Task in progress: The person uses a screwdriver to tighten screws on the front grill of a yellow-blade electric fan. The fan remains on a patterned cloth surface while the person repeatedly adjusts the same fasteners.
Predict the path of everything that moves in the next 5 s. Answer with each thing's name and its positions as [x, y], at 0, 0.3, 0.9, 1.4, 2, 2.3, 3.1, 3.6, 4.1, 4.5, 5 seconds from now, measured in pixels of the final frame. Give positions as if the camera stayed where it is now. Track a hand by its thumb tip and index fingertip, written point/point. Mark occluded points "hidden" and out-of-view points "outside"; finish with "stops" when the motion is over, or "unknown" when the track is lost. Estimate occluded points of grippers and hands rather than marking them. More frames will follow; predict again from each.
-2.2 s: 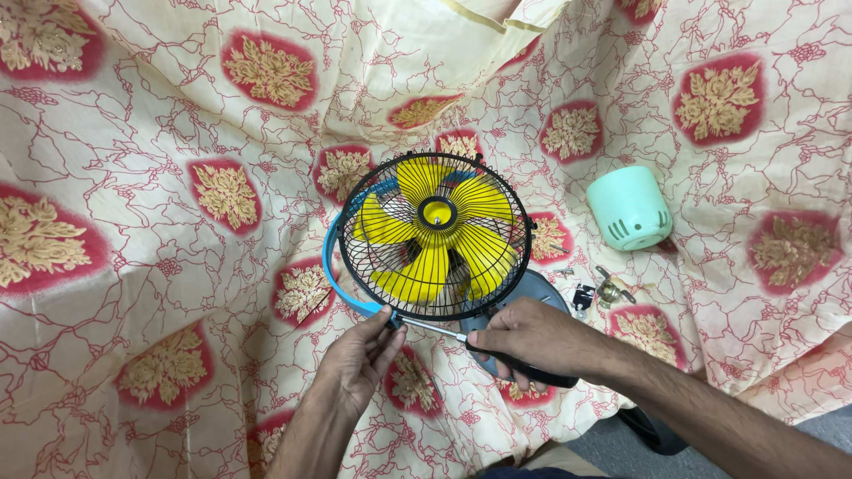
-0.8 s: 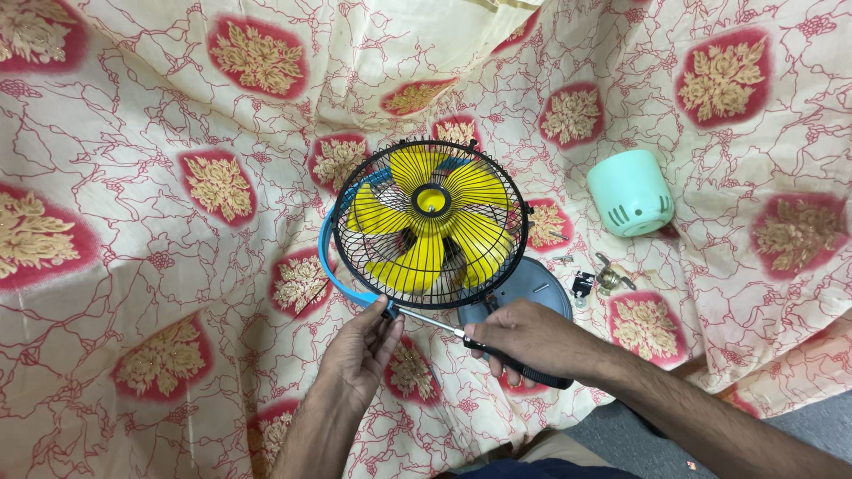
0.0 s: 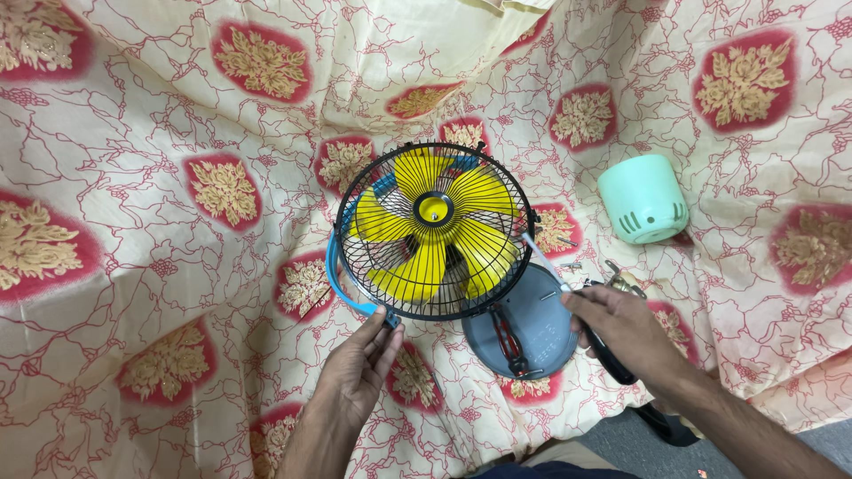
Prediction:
black-handled screwdriver: [580, 311] [577, 289] [557, 263] stops
small metal screw: [549, 295] [549, 295] [549, 295] [494, 310] [417, 331] [404, 335] [402, 330] stops
right hand: [566, 307]/[566, 320] [569, 295]/[582, 295] [553, 272]/[562, 255] [551, 303]/[555, 299] [429, 337]/[426, 340] [416, 335]/[414, 343] [408, 333]/[416, 341] [412, 328]/[416, 337] [416, 325]/[412, 338] [414, 326]/[412, 330] [417, 323]/[415, 345]

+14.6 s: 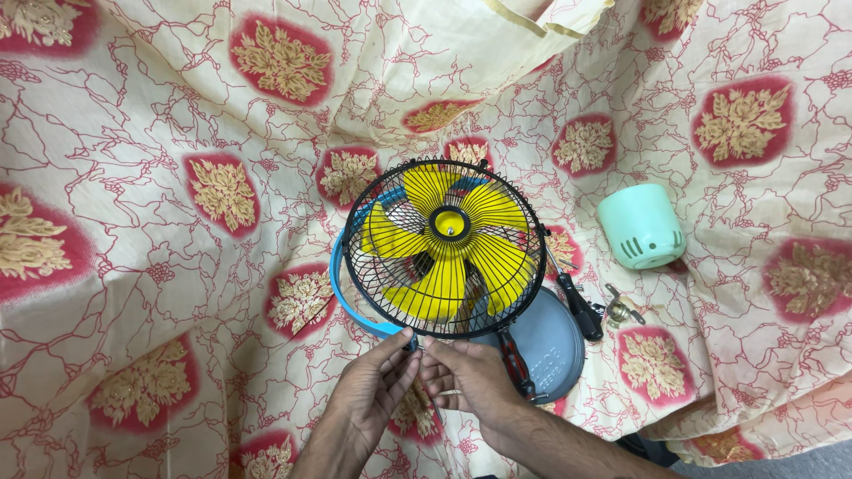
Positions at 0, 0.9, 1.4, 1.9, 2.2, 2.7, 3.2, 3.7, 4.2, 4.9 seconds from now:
black-handled screwdriver: [570, 290] [570, 290] [570, 290] [570, 290] [574, 295] [576, 298] [546, 392] [515, 391] stops
right hand: [426, 343]/[429, 366] [426, 344]/[429, 366] [425, 350]/[425, 359] [467, 345]/[467, 362] [563, 308]/[583, 290] [564, 306]/[569, 308] [549, 403]/[551, 397] [522, 404]/[524, 391] [519, 410]/[528, 385] [512, 395]/[528, 407]

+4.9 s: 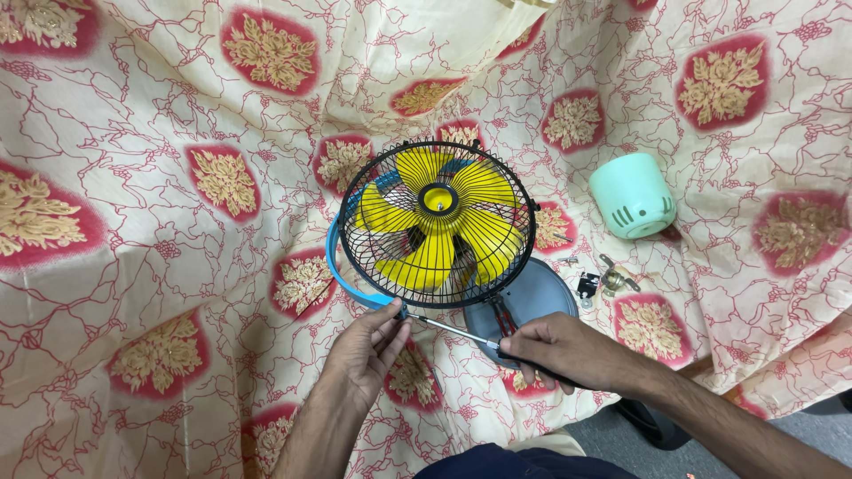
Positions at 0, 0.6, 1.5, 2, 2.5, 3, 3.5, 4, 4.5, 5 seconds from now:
black-handled screwdriver: [501, 347] [502, 333] [509, 338] [520, 335] [521, 334] [539, 309] [545, 315] [526, 324] [539, 338] [544, 340]
left hand: [397, 304]/[392, 310] [399, 305]/[394, 311] [404, 301]/[403, 305] [407, 301]/[404, 306] [406, 306]/[403, 312] [407, 289]/[404, 296] [411, 298]/[409, 306] [406, 311]/[402, 318] [412, 314]/[405, 320] [415, 317]/[408, 322]
right hand: [503, 353]/[521, 366] [506, 351]/[514, 332] [512, 339]/[522, 344] [518, 344]/[527, 335] [523, 341]/[536, 341] [522, 309]/[535, 330] [527, 317]/[541, 338] [527, 320]/[546, 337] [531, 339]/[544, 347] [535, 348]/[537, 335]

